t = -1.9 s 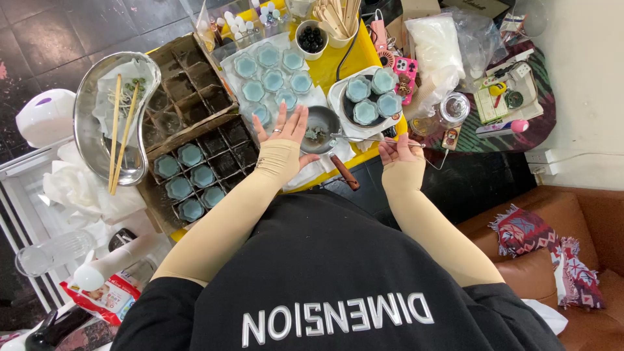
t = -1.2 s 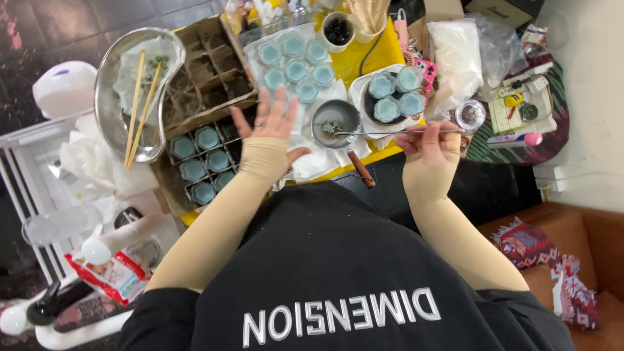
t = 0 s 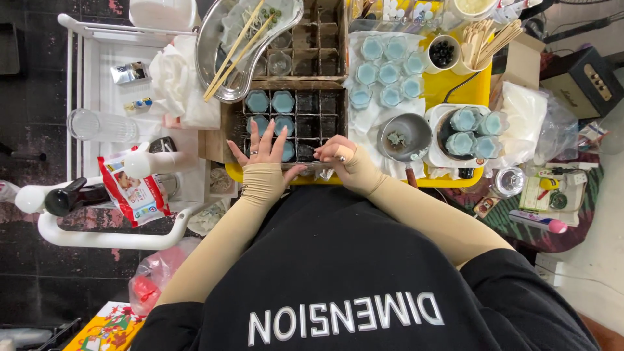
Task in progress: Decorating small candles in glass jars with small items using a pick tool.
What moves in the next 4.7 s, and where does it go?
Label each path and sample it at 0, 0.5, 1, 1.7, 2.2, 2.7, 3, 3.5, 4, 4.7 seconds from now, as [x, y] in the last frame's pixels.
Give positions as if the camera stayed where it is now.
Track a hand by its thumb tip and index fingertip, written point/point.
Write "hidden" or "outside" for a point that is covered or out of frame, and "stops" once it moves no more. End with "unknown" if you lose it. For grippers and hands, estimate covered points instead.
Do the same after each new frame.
long thin metal pick tool: [322, 163] [322, 162] [321, 161] [318, 156] [310, 159] [307, 172] [301, 172] [321, 140] [340, 123] [332, 122]
left hand: [305, 168]/[284, 129] [306, 168]/[285, 128] [305, 168]/[284, 128] [304, 168]/[285, 130] [303, 170]/[285, 129] [299, 173]/[284, 128] [294, 176]/[283, 129] [296, 174]/[281, 127] [313, 167]/[285, 121] [312, 159]/[276, 122]
right hand: [329, 158]/[322, 157] [334, 161]/[325, 163] [334, 159]/[323, 157] [321, 160]/[313, 159] [321, 170]/[309, 171] [321, 183]/[307, 185] [315, 181]/[302, 181] [336, 134]/[329, 136] [351, 112]/[344, 116] [340, 112]/[332, 114]

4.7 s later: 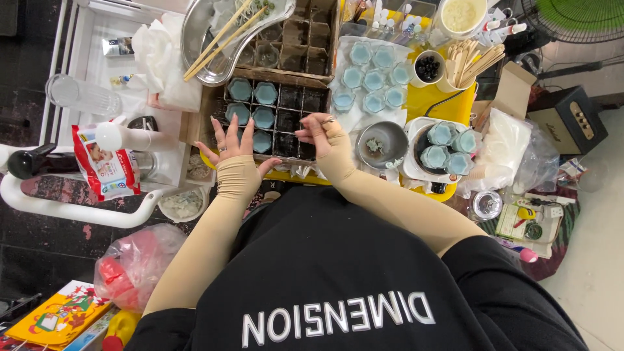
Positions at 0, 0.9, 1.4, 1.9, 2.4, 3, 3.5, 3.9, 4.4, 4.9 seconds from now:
long thin metal pick tool: [304, 129] [417, 177] [423, 195] [438, 199] [428, 196] [440, 187] [436, 181] [432, 195] [449, 178] [416, 190]
left hand: [281, 163]/[250, 120] [318, 161]/[322, 124] [363, 175]/[377, 128] stops
right hand: [313, 120]/[306, 121] [462, 195]/[448, 192] [455, 211]/[439, 208] [475, 218]/[460, 213] [463, 209]/[449, 203] [474, 189]/[458, 184] [476, 192]/[465, 189] [465, 207]/[458, 204] [464, 188]/[457, 182] [422, 191]/[418, 192]

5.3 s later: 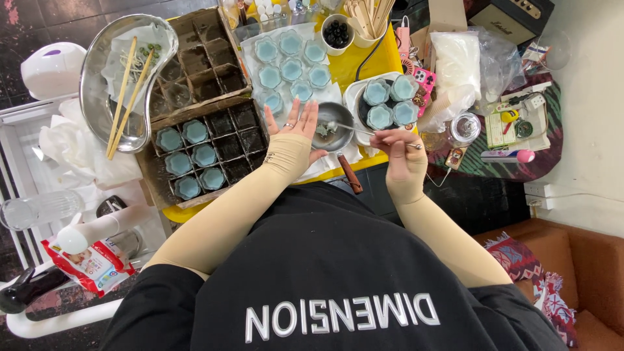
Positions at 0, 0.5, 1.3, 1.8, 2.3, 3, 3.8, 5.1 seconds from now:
long thin metal pick tool: [376, 136] [377, 139] [396, 152] [386, 148] [400, 143] [409, 143] [377, 149] [252, 136]
left hand: [324, 155]/[312, 103] [327, 156]/[313, 103] [327, 157]/[313, 104] [327, 155]/[313, 104] [328, 156]/[313, 105] [327, 155]/[313, 104] [325, 156]/[309, 104] [238, 192]/[211, 170]
right hand: [397, 141]/[389, 141] [411, 143]/[406, 143] [432, 154]/[419, 155] [420, 149]/[410, 146] [434, 147]/[424, 146] [446, 144]/[433, 143] [392, 152]/[383, 153] [267, 131]/[265, 138]

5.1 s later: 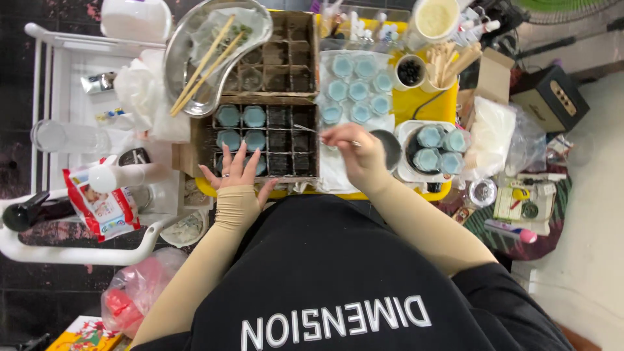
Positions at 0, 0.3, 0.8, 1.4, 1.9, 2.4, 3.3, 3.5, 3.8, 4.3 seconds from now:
long thin metal pick tool: [326, 135] [287, 119] [292, 114] [302, 114] [300, 113] [294, 128] [289, 126] [288, 114] [292, 114] [286, 123]
left hand: [274, 181]/[257, 152] [267, 180]/[247, 153] [262, 178]/[243, 148] [263, 176]/[245, 146] [264, 175]/[246, 146] [264, 175]/[245, 145] [265, 176]/[248, 146] [265, 177]/[249, 147] [266, 177]/[250, 147] [268, 173]/[258, 142]
right hand: [342, 136]/[337, 141] [291, 119]/[287, 116] [298, 117]/[294, 115] [307, 110]/[305, 113] [309, 111]/[302, 112] [304, 126]/[295, 123] [297, 128]/[294, 129] [295, 115]/[294, 116] [300, 118]/[292, 119] [291, 121]/[289, 122]

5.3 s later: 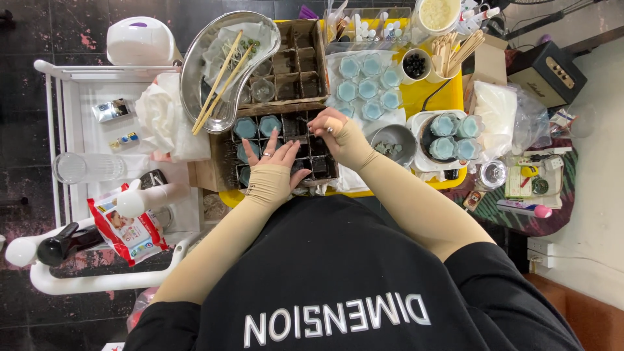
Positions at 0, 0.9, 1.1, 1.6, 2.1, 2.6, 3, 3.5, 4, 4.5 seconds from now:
long thin metal pick tool: [312, 133] [313, 138] [316, 124] [344, 121] [309, 119] [330, 107] [354, 106] [446, 162] [444, 181] [460, 182]
left hand: [307, 172]/[295, 142] [309, 173]/[295, 142] [310, 174]/[295, 140] [306, 164]/[288, 138] [308, 164]/[291, 136] [309, 163]/[291, 137] [309, 161]/[294, 141] [308, 149]/[296, 137] [394, 182]/[400, 137] [404, 181]/[419, 127]
right hand: [319, 129]/[314, 127] [317, 138]/[314, 134] [321, 125]/[319, 124] [376, 112]/[367, 112] [309, 121]/[307, 119] [351, 88]/[345, 91] [391, 89]/[382, 93] [492, 171]/[481, 167] [475, 190]/[471, 186] [487, 185]/[485, 184]

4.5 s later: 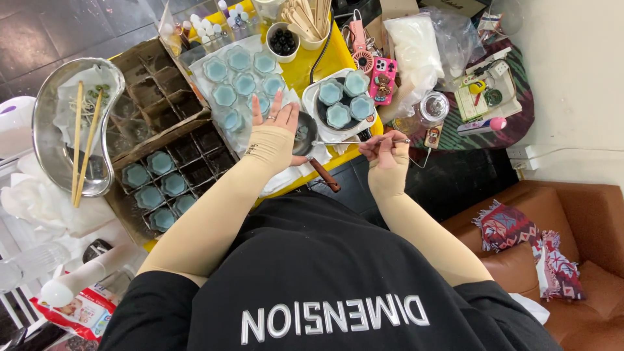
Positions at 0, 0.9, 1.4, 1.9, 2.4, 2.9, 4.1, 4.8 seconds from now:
long thin metal pick tool: [361, 143] [342, 134] [338, 137] [372, 135] [395, 135] [397, 65] [340, 86] [349, 73]
left hand: [304, 164]/[292, 104] [291, 163]/[267, 104] [292, 163]/[266, 104] [286, 165]/[270, 107] [280, 128]/[281, 98] [319, 109]/[324, 70] [324, 103]/[330, 83] [327, 104]/[328, 84]
right hand: [388, 138]/[387, 137] [365, 128]/[367, 128] [362, 129]/[363, 128] [398, 129]/[397, 127] [443, 143]/[434, 137] [426, 46]/[413, 49] [345, 88]/[340, 86] [358, 78]/[351, 78]

